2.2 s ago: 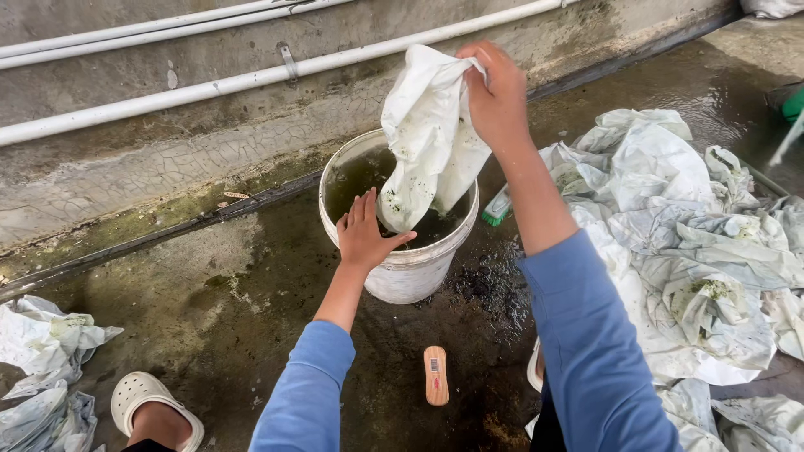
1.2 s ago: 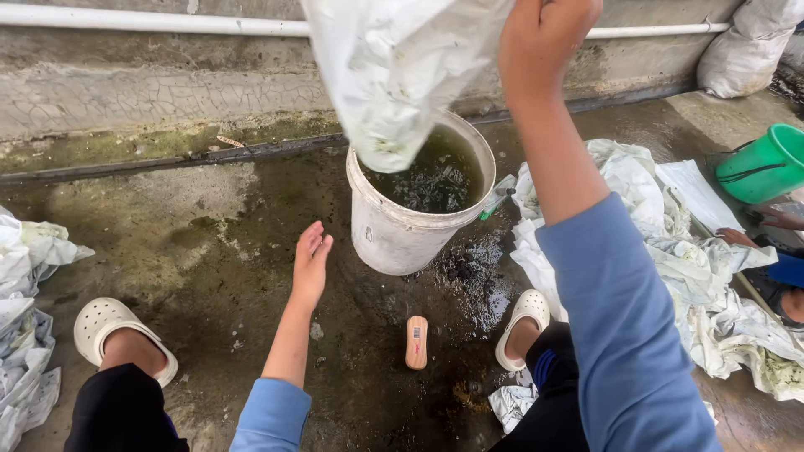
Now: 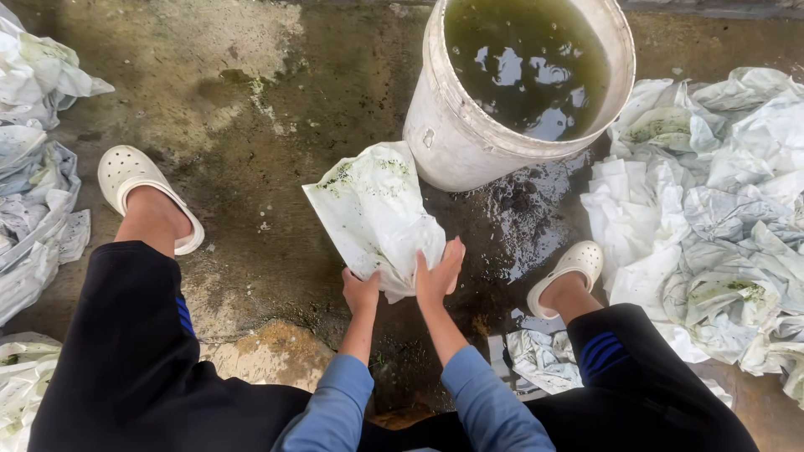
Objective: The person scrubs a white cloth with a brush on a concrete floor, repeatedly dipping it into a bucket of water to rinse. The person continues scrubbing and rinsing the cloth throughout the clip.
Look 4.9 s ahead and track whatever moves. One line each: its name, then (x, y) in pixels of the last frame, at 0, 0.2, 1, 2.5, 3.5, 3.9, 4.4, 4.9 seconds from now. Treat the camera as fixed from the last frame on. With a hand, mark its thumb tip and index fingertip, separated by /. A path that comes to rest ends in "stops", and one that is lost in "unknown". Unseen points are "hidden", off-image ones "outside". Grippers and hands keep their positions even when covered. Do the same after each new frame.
white stained cloth bag: (376, 213) (380, 222) (382, 245) (384, 251) (384, 240) stops
wooden scrub brush: (456, 269) (456, 269) (452, 265) (397, 201) (369, 246) (370, 238) (408, 196) (408, 229)
left hand: (380, 272)/(348, 267) (367, 268)/(356, 252) (375, 293)/(379, 287) (376, 291)/(330, 255) stops
right hand: (418, 256)/(454, 240) (420, 244)/(439, 227) (441, 275)/(467, 257) (398, 221)/(389, 207) (379, 249)/(367, 239) (384, 244)/(371, 230) (399, 220)/(397, 195) (409, 250)/(401, 231)

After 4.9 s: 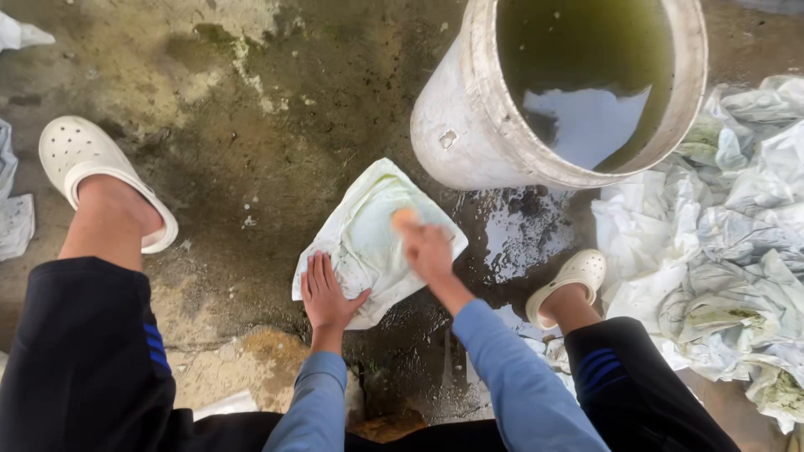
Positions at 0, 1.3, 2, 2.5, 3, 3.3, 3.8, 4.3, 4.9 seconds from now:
wooden scrub brush: (408, 226) (401, 295) (394, 229) (344, 259) (347, 236) (372, 257) (334, 240) (329, 245) (337, 230)
left hand: (371, 289)/(326, 254) (370, 291)/(325, 255) (363, 314)/(324, 252) (363, 309)/(307, 255) (365, 308)/(309, 253) (365, 308)/(309, 253) (366, 308)/(312, 256) (367, 308)/(312, 257) (365, 307)/(304, 265)
right hand: (408, 249)/(401, 229) (407, 307)/(397, 290) (388, 254)/(387, 235) (363, 267)/(346, 258) (365, 246)/(345, 246) (388, 258)/(367, 260) (344, 243)/(326, 239) (342, 255)/(321, 242) (343, 256)/(321, 241)

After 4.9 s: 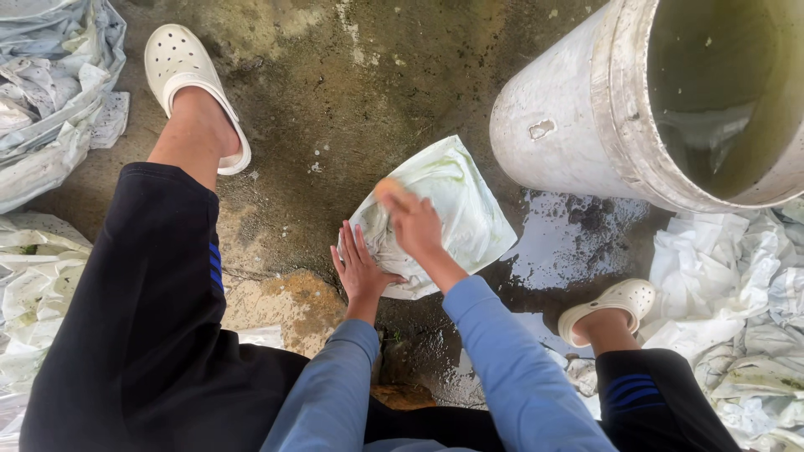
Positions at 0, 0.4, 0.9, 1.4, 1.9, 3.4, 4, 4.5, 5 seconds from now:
wooden scrub brush: (396, 198) (404, 226) (401, 263) (419, 269) (422, 262) (426, 255) (433, 183) (430, 160) (450, 232)
left hand: (403, 281)/(357, 225) (406, 282)/(354, 224) (401, 280)/(355, 225) (408, 284)/(357, 225) (402, 265)/(357, 224) (392, 248)/(359, 225) stops
right hand: (395, 226)/(378, 206) (414, 247)/(396, 231) (420, 275)/(398, 265) (430, 278)/(420, 265) (432, 277)/(424, 260) (437, 268)/(429, 256) (434, 200)/(426, 179) (435, 183)/(425, 160) (450, 252)/(445, 230)

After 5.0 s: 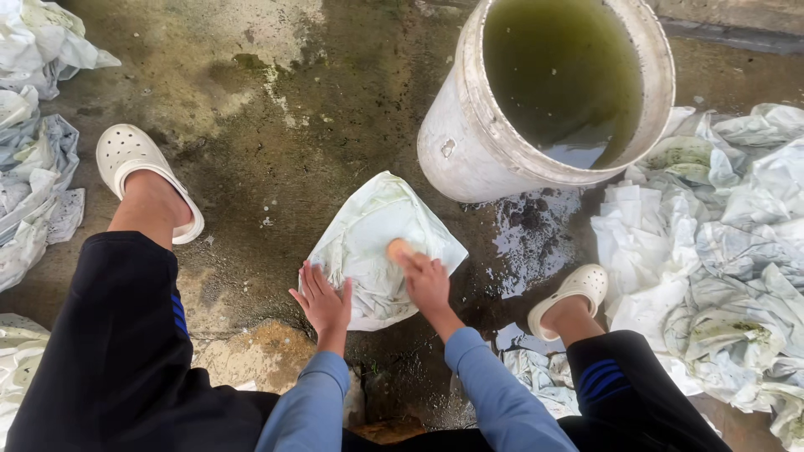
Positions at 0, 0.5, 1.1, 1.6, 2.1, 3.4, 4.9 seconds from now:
white stained cloth bag: (381, 249) (396, 257) (381, 231) (370, 243) (375, 242) (379, 238) (381, 238)
wooden scrub brush: (402, 255) (494, 253) (539, 244) (442, 238) (415, 234) (368, 266) (401, 272)
left hand: (348, 278)/(314, 264) (335, 242)/(330, 246) (393, 290)/(393, 285) (368, 313)/(351, 260) (369, 301)/(341, 263) (374, 303)/(344, 263) (376, 303)/(343, 264)
right hand: (406, 273)/(397, 254) (490, 259)/(508, 247) (534, 244)/(559, 242) (435, 247)/(447, 230) (417, 251)/(412, 233) (380, 276)/(366, 266) (412, 284)/(404, 274)

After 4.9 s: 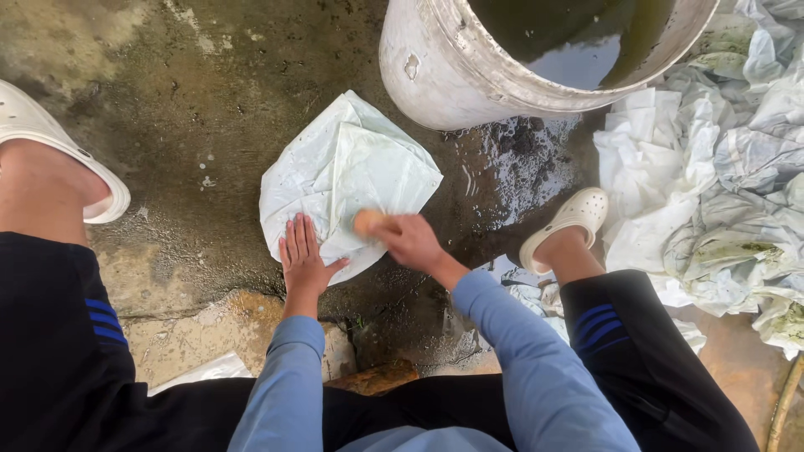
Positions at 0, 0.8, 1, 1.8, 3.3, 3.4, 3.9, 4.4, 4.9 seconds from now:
white stained cloth bag: (348, 185) (344, 188) (346, 184) (342, 185) (342, 193) (344, 191) (340, 193) (345, 200) (351, 223)
wooden scrub brush: (373, 225) (430, 164) (358, 240) (396, 162) (439, 168) (468, 188) (469, 200) stops
left hand: (351, 258)/(308, 219) (351, 258)/(307, 220) (350, 258)/(307, 220) (349, 256)/(306, 217) (357, 269)/(307, 220) (354, 261)/(307, 220) (349, 236)/(346, 224) (360, 247)/(370, 234) (367, 210)/(359, 201)
right hand: (388, 234)/(377, 225) (423, 191)/(419, 169) (375, 247)/(358, 236) (398, 195)/(393, 178) (429, 184)/(438, 166) (451, 194)/(467, 179) (393, 163)/(400, 132) (396, 182)/(407, 146) (399, 168)/(397, 166)

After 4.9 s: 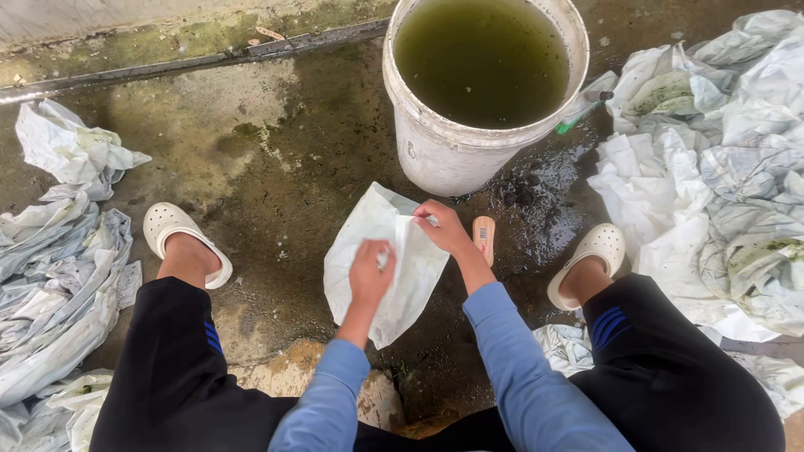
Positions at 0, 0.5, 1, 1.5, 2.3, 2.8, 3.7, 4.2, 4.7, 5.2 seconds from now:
white stained cloth bag: (383, 264) (424, 258) (400, 251) (399, 253) (388, 223) (360, 246) (384, 239) (372, 242) (379, 239) (384, 238)
wooden scrub brush: (484, 240) (484, 240) (484, 240) (484, 240) (484, 240) (484, 240) (469, 234) (428, 216) (381, 259) (361, 256)
left hand: (395, 254)/(388, 247) (406, 211)/(405, 207) (413, 231)/(400, 214) (390, 241)/(386, 226) (348, 238)/(340, 225) (347, 175)/(339, 166) (372, 284)/(344, 267) (369, 283)/(340, 270) stops
right hand: (414, 218)/(413, 217) (446, 194)/(446, 204) (435, 217)/(441, 222) (437, 223)/(438, 228) (463, 238)/(470, 223) (449, 239)/(454, 250) (457, 254)/(483, 226) (411, 228)/(433, 200) (382, 269)/(371, 250) (366, 264)/(359, 238)

